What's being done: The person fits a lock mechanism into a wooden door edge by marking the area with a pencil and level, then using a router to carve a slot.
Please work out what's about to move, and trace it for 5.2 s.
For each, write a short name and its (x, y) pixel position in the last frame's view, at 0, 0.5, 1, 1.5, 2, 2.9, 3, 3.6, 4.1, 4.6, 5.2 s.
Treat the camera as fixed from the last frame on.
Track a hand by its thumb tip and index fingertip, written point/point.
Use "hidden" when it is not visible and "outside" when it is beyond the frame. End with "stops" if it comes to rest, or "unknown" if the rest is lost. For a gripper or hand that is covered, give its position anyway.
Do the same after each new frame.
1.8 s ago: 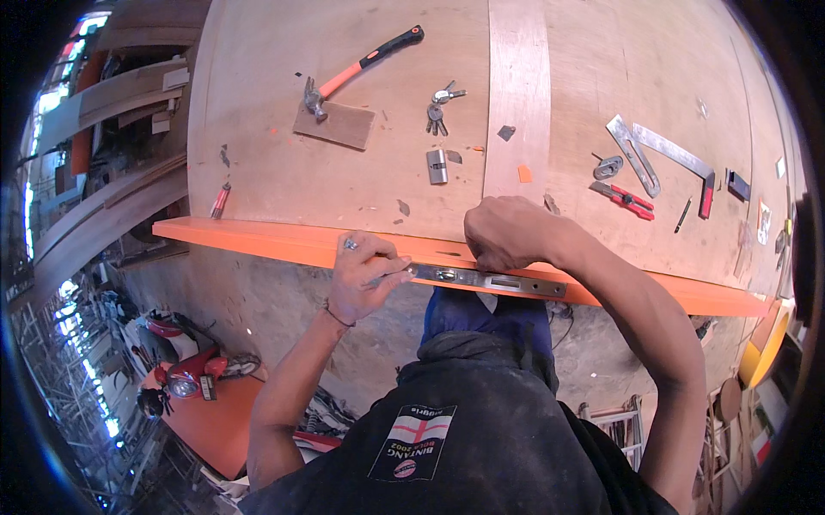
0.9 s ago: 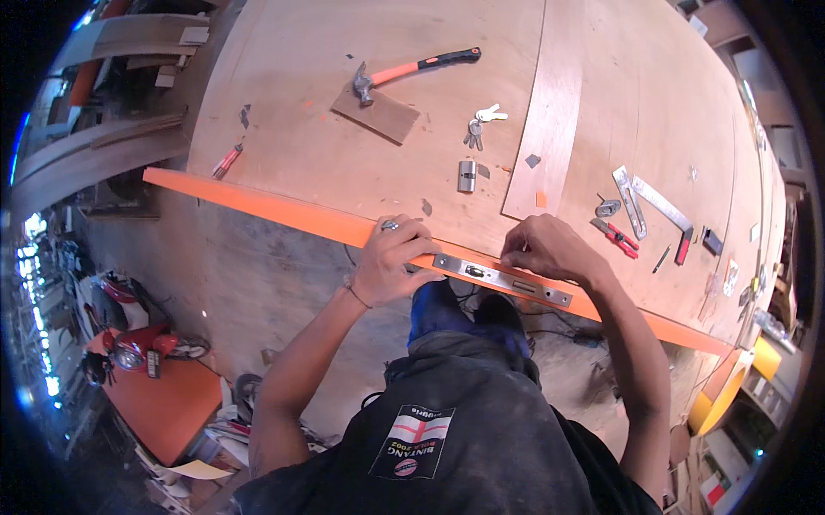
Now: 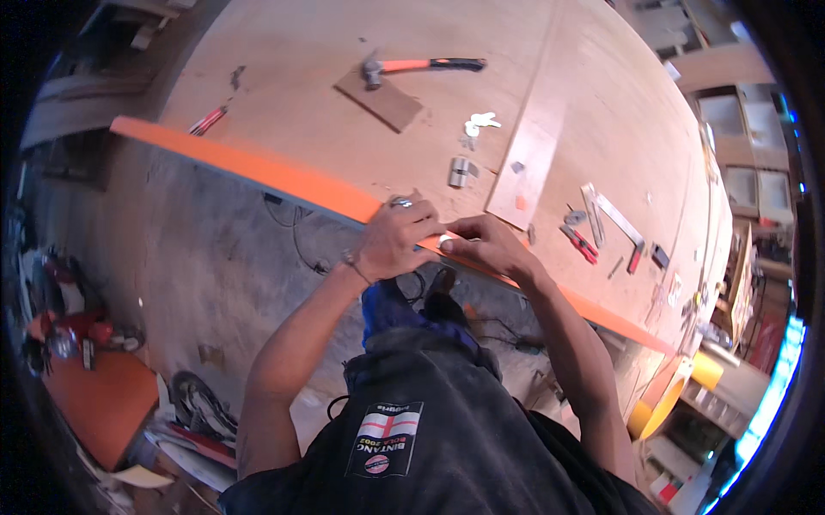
orange-edged wooden door: (432, 241) (486, 264) (504, 268) (499, 268) (485, 261) (449, 252) (447, 253) (449, 255) (448, 258) (447, 258) (459, 256)
metal mortise lock body: (483, 261) (482, 263) (469, 258) (479, 261) (469, 255) (474, 255) (473, 256) (477, 254) (477, 254) (477, 252) (556, 273)
left hand: (436, 258)/(435, 232) (430, 249)/(426, 231) (423, 246)/(430, 230) (416, 239)/(425, 228) (427, 246)/(433, 229) (424, 254)/(430, 228) (423, 254)/(431, 228) (423, 244)/(429, 226) (426, 239)/(428, 227) (421, 234)/(427, 222) (397, 226)/(403, 214)
right hand: (441, 246)/(441, 236) (587, 287)/(592, 279) (545, 292)/(559, 280) (520, 292)/(534, 273) (504, 279)/(512, 266) (466, 258)/(475, 248) (467, 257)/(476, 248) (471, 257)/(482, 243) (461, 256)/(472, 242) (467, 252)/(474, 238) (587, 268)/(590, 253)

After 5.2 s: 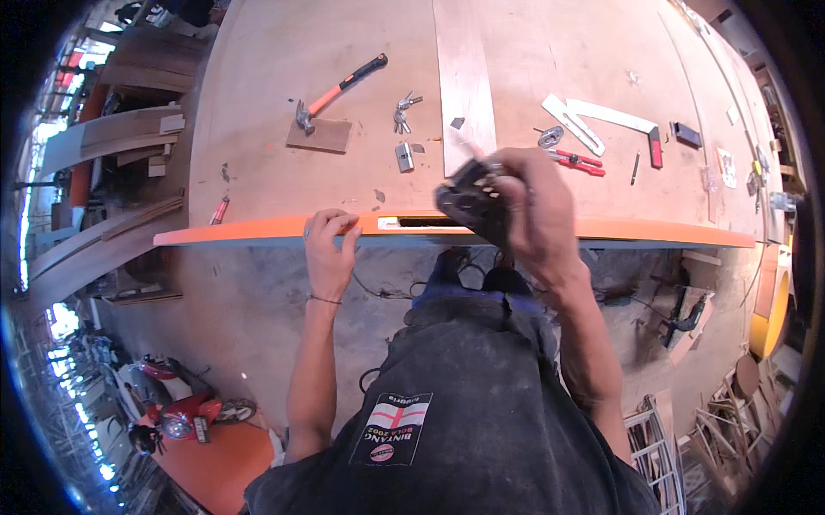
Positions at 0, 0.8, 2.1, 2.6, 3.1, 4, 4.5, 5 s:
orange-edged wooden door: (425, 232) (443, 247) (434, 226) (407, 228) stops
metal mortise lock body: (480, 203) (654, 296) (633, 157) stops
red utility knife: (576, 161) (576, 161) (557, 160) (487, 202) (377, 312) (377, 315) (380, 320) (384, 318)
left hand: (354, 228)/(354, 217) (349, 237)/(335, 228) (357, 226)/(344, 213) (373, 249)/(375, 210) (348, 251)/(350, 226) stops
right hand: (499, 180)/(498, 162) (669, 277)/(662, 266) (556, 162)/(559, 150) (490, 216)/(492, 197) (389, 252)/(401, 251) (389, 249)/(401, 249) (389, 253)/(404, 255) (391, 253)/(405, 256)

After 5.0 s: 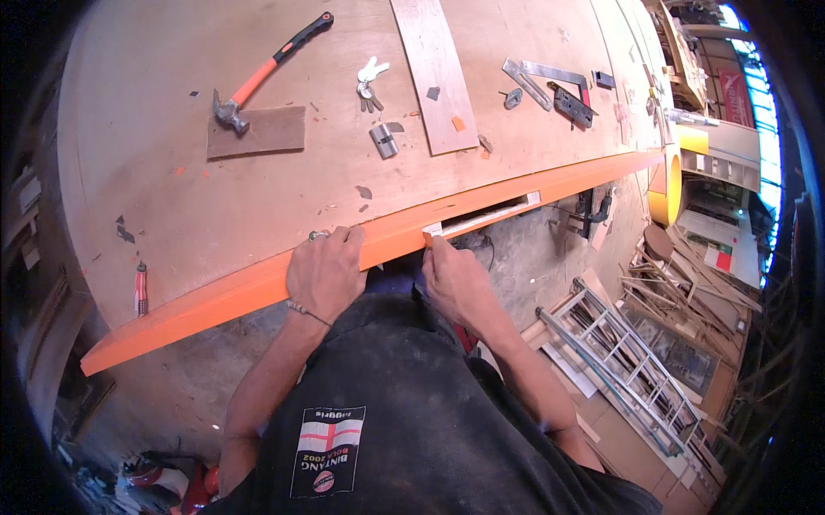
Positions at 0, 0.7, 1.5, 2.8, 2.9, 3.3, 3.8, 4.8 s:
red utility knife: (458, 324) (476, 328) (468, 329) (477, 326) (477, 327) (479, 330) (487, 306) (458, 317)
right hand: (427, 256)/(435, 253) (439, 252)/(447, 249) (428, 255)/(435, 253) (435, 256)/(439, 251) (435, 258)/(437, 250) (435, 262)/(443, 260) (449, 257)/(442, 273) (433, 261)/(423, 273)

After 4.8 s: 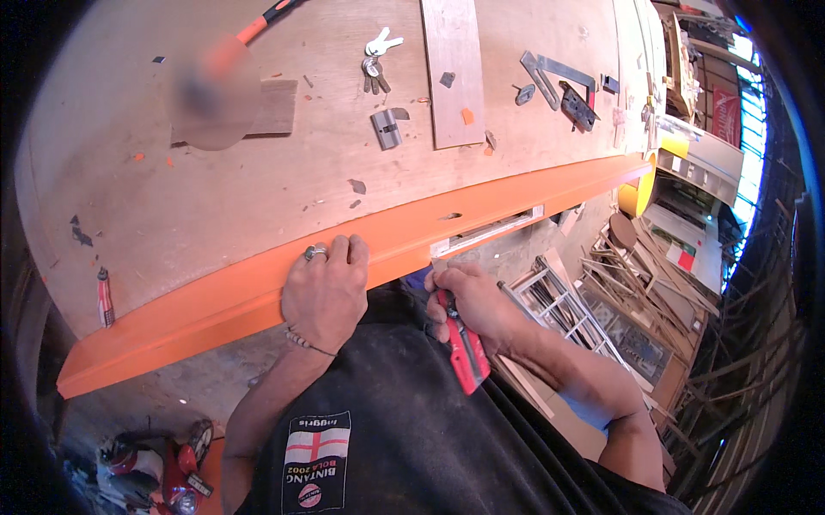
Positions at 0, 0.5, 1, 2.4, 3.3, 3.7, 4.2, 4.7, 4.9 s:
orange-edged wooden door: (428, 230) (429, 228) (427, 226) (425, 229) (430, 227) (428, 230) (434, 229) (462, 225) (450, 222)
red utility knife: (460, 337) (492, 340) (468, 346) (478, 349) (505, 335) (506, 329) (547, 307) (558, 280) (578, 253)
left hand: (346, 276)/(350, 245) (346, 278)/(349, 243) (345, 277)/(348, 245) (347, 272)/(348, 250) (353, 264)/(354, 248) (353, 260)/(354, 248) (374, 266)/(370, 232) (402, 261)/(421, 248) (387, 261)/(401, 246)
right hand: (437, 276)/(426, 288) (461, 268)/(458, 268) (435, 268)/(431, 264) (436, 276)/(445, 273) (453, 268)/(450, 269) (447, 268)/(454, 283) (534, 241)/(518, 254) (566, 233)/(549, 241) (584, 212)/(571, 219)

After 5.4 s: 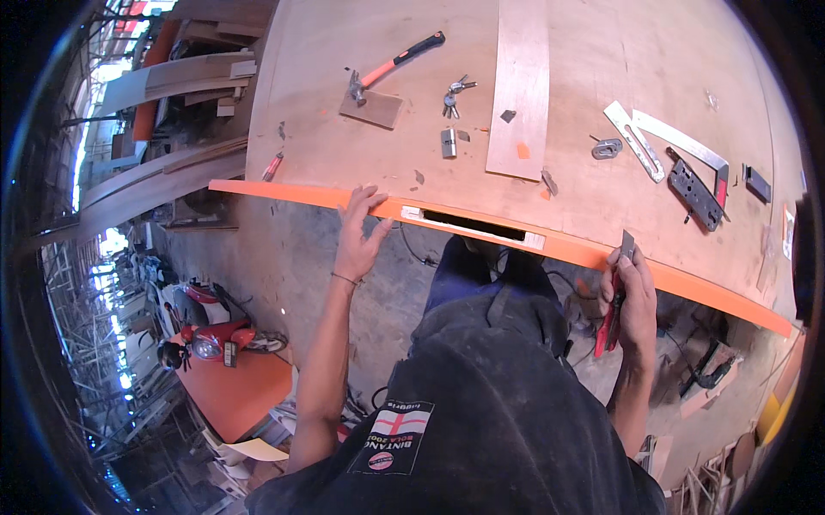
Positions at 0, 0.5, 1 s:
red utility knife: (612, 303) (547, 205) (411, 117)
left hand: (394, 221)/(385, 197) (410, 203)/(403, 190) (393, 199)/(400, 184)
right hand: (625, 254)/(610, 257) (537, 206)/(538, 202) (420, 169)/(417, 177)

